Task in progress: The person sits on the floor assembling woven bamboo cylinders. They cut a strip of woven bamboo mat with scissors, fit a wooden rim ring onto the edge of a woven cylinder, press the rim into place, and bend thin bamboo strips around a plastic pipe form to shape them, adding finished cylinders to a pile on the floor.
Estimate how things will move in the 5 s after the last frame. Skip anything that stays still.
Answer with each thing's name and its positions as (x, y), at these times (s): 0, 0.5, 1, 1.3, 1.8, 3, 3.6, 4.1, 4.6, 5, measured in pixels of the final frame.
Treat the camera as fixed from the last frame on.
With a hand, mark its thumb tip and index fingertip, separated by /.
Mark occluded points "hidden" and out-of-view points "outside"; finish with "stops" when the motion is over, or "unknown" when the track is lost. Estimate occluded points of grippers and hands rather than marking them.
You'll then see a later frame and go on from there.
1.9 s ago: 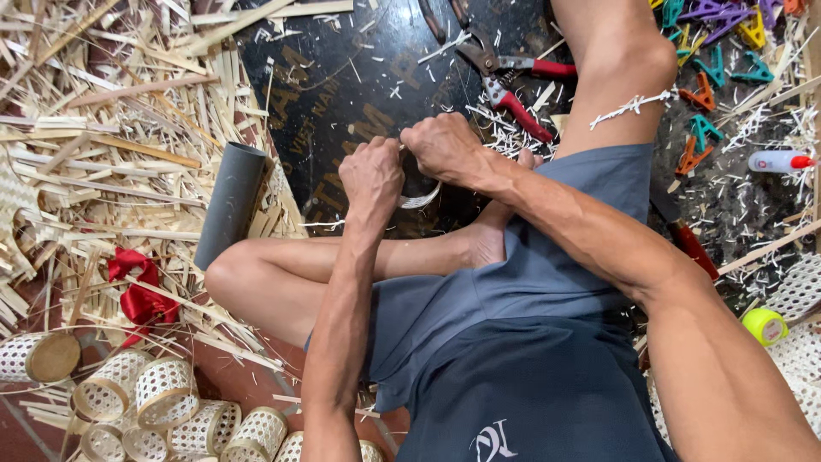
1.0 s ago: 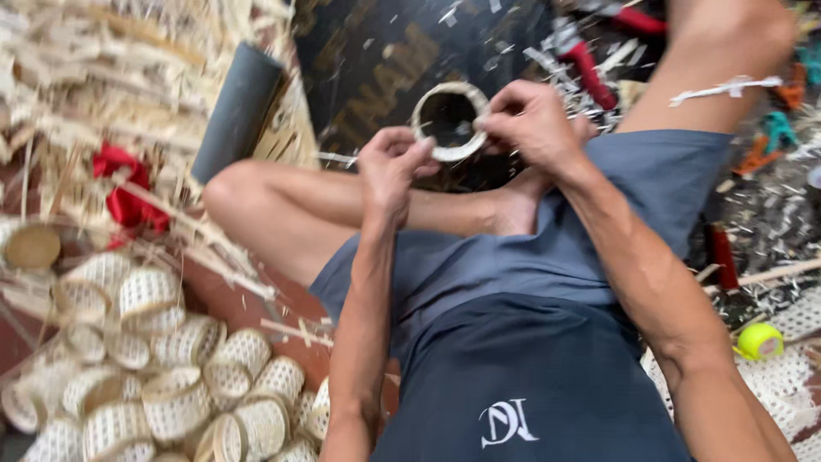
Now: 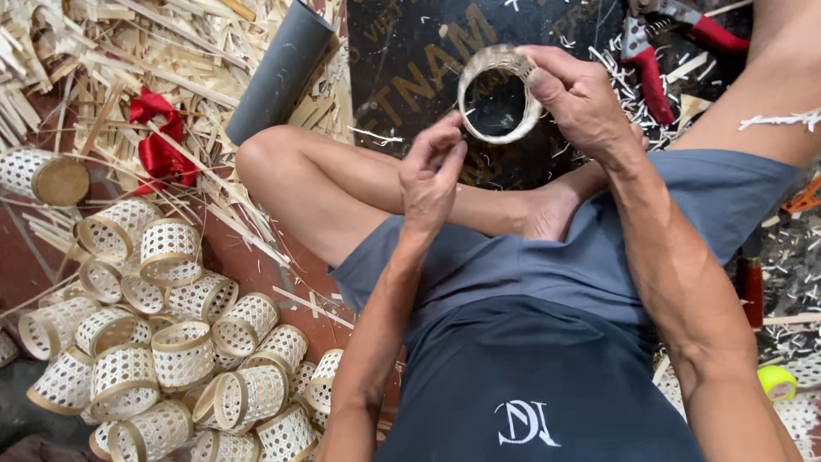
woven bamboo cylinder: (500, 95) (500, 108) (502, 97) (505, 98) (497, 102) (493, 120) (480, 105) (498, 101) (501, 100) (508, 100)
left hand: (465, 143)/(458, 126) (471, 127)/(464, 114) (477, 105)/(454, 87) (472, 80)/(468, 61) (463, 72)/(472, 61) (464, 84)/(465, 90) (468, 109)/(444, 72) (459, 118)/(456, 99) (465, 119)/(462, 100) (470, 102)/(471, 92)
right hand: (533, 77)/(517, 55) (532, 117)/(541, 107) (531, 72)/(527, 59) (508, 80)/(516, 35) (512, 62)/(518, 54) (490, 78)/(499, 77) (562, 73)/(556, 57) (534, 103)/(539, 95) (535, 101)/(542, 97) (533, 67)/(533, 66)

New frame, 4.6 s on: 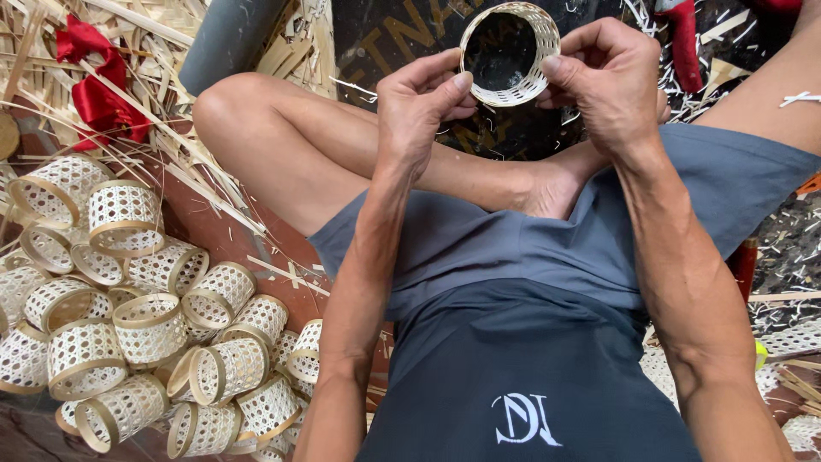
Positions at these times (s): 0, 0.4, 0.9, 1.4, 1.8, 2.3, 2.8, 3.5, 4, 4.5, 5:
woven bamboo cylinder: (509, 54) (518, 54) (534, 34) (505, 72) (503, 83) (494, 84) stops
left hand: (465, 75)/(462, 51) (473, 54)/(474, 42) (472, 115)/(464, 89) (463, 100)/(457, 83) (462, 92)/(454, 70) (435, 57)/(429, 34) (399, 17)/(399, 3) (402, 18)/(402, 7) (412, 7)/(403, 1) (397, 50)/(392, 40) (439, 28)/(431, 20)
right hand: (549, 58)/(556, 52) (550, 14)/(549, 12) (554, 107)/(572, 86) (555, 80)/(560, 68) (547, 70)/(550, 60) outside outside outside outside outside outside

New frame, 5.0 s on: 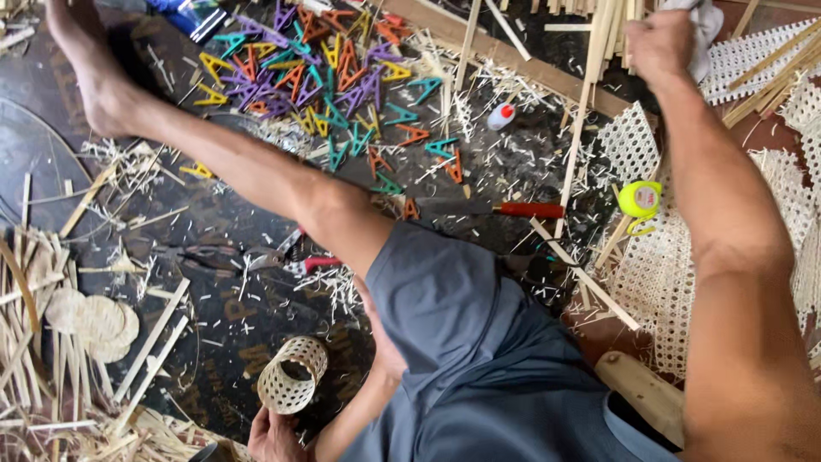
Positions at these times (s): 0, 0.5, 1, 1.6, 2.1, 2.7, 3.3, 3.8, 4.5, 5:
long flat bamboo strip: (467, 45) (467, 45) (467, 45) (466, 31) (489, 5) (428, 91) (130, 384) (176, 380) (106, 403) outside
left hand: (270, 356)/(269, 355) (257, 324)/(256, 325) (259, 329)/(259, 330) (280, 378)/(281, 378) (280, 388)/(281, 388) (231, 442)/(213, 449) (208, 380)/(206, 360) (160, 362)/(174, 346) (111, 374)/(113, 358) (87, 398)/(94, 384)
right hand: (621, 20)/(621, 34) outside/(648, 0) (582, 115)/(605, 128) outside outside (416, 96)/(406, 89) (316, 355)/(304, 354) outside (327, 143)/(317, 136) (189, 361)/(171, 356)

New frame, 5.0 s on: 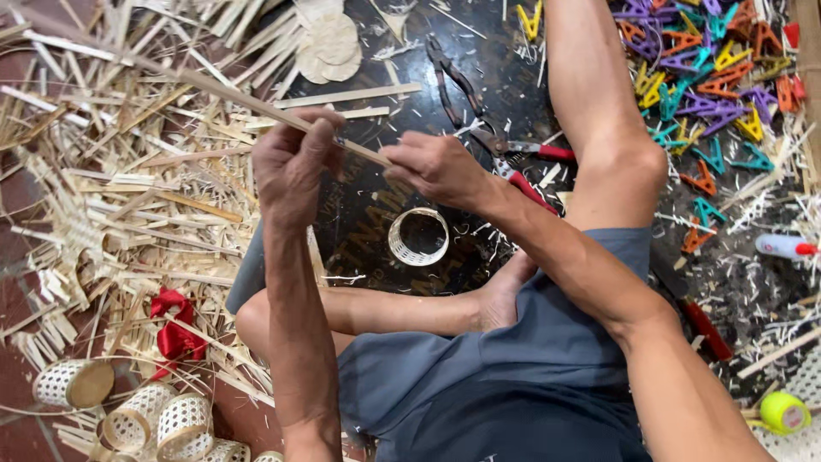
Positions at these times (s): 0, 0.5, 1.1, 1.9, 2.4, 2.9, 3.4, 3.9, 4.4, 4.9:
red-handled shears: (508, 158) (508, 158) (508, 158) (513, 159) (529, 147) (522, 149) (502, 148) (480, 169) (471, 167) (471, 167)
long flat bamboo strip: (199, 80) (230, 64) (359, 71) (396, 78) (427, 112) (451, 104) (462, 117) (384, 153) (362, 129) (362, 129)
cut length of bamboo strip: hidden hidden hidden hidden hidden hidden hidden (530, 84) (505, 78) (376, 117)
left hand: (332, 125)/(338, 119) (395, 140)/(385, 111) (424, 138)/(422, 122) (388, 114)/(394, 87) (414, 128)/(425, 97) (436, 124)/(453, 99) (445, 133)/(457, 113) (410, 125)/(408, 122) (329, 77)/(331, 77) (344, 74)/(353, 60)
right hand: (388, 176)/(381, 158) (392, 174)/(400, 155) (409, 169)/(410, 165) (490, 180)/(507, 128) (522, 174)/(524, 151) (508, 172)/(511, 162) (494, 170)/(497, 154) (476, 195)/(487, 150) (529, 26)/(525, 38) (388, 124)/(384, 109)

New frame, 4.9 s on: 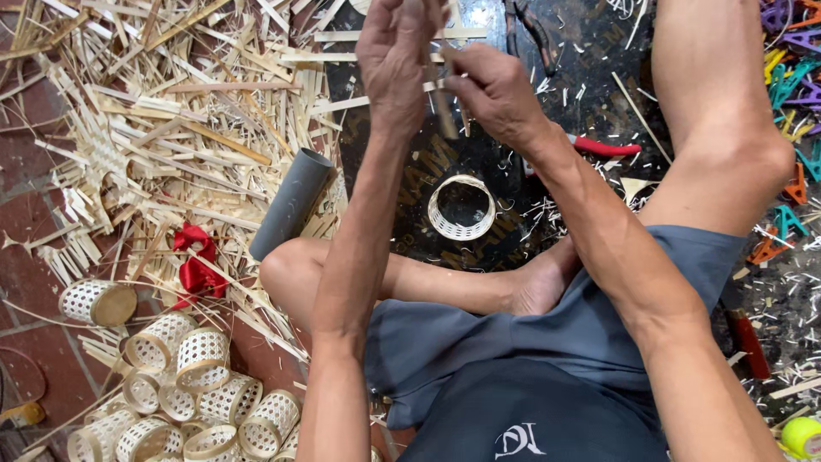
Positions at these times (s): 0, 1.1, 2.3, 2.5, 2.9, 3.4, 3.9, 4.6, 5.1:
red-handled shears: (554, 149) (554, 149) (588, 111) (588, 109) (557, 153) stops
cut length of bamboo strip: (437, 71) (481, 38) (541, 55) (453, 88) (547, 96) (605, 108) (560, 130) (406, 48) (373, 57)
left hand: (411, 12)/outside (540, 8)/outside (527, 58)/(533, 47) (530, 60)/(526, 54) (548, 98)/(545, 101) outside (557, 137)/(552, 132) (402, 56)/(416, 42) (551, 261)/(565, 241)
right hand: (449, 80)/(447, 61) (506, 170)/(528, 114) (563, 135)/(578, 91) (567, 127)/(576, 106) (561, 110)/(573, 82) (690, 91)/(678, 95) (667, 121)/(667, 103) (555, 141)/(555, 132) outside

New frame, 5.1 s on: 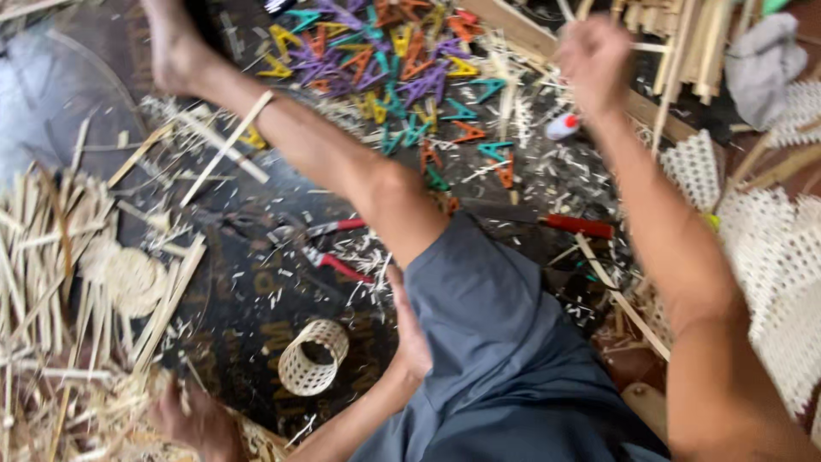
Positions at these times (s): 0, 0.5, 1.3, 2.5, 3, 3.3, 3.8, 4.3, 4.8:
long thin bamboo strip: (671, 77) (671, 77) (671, 77) hidden (795, 134) (808, 98) (804, 111) (800, 124) (796, 136)
left hand: (389, 298)/(403, 266) (414, 302)/(388, 275) (404, 305)/(385, 275) (409, 304)/(386, 274) (397, 302)/(384, 275) (398, 301)/(385, 273) (402, 304)/(384, 275) (401, 302)/(386, 274) (413, 306)/(388, 274)
right hand: (567, 21)/(564, 36) (717, 36)/(716, 32) unknown

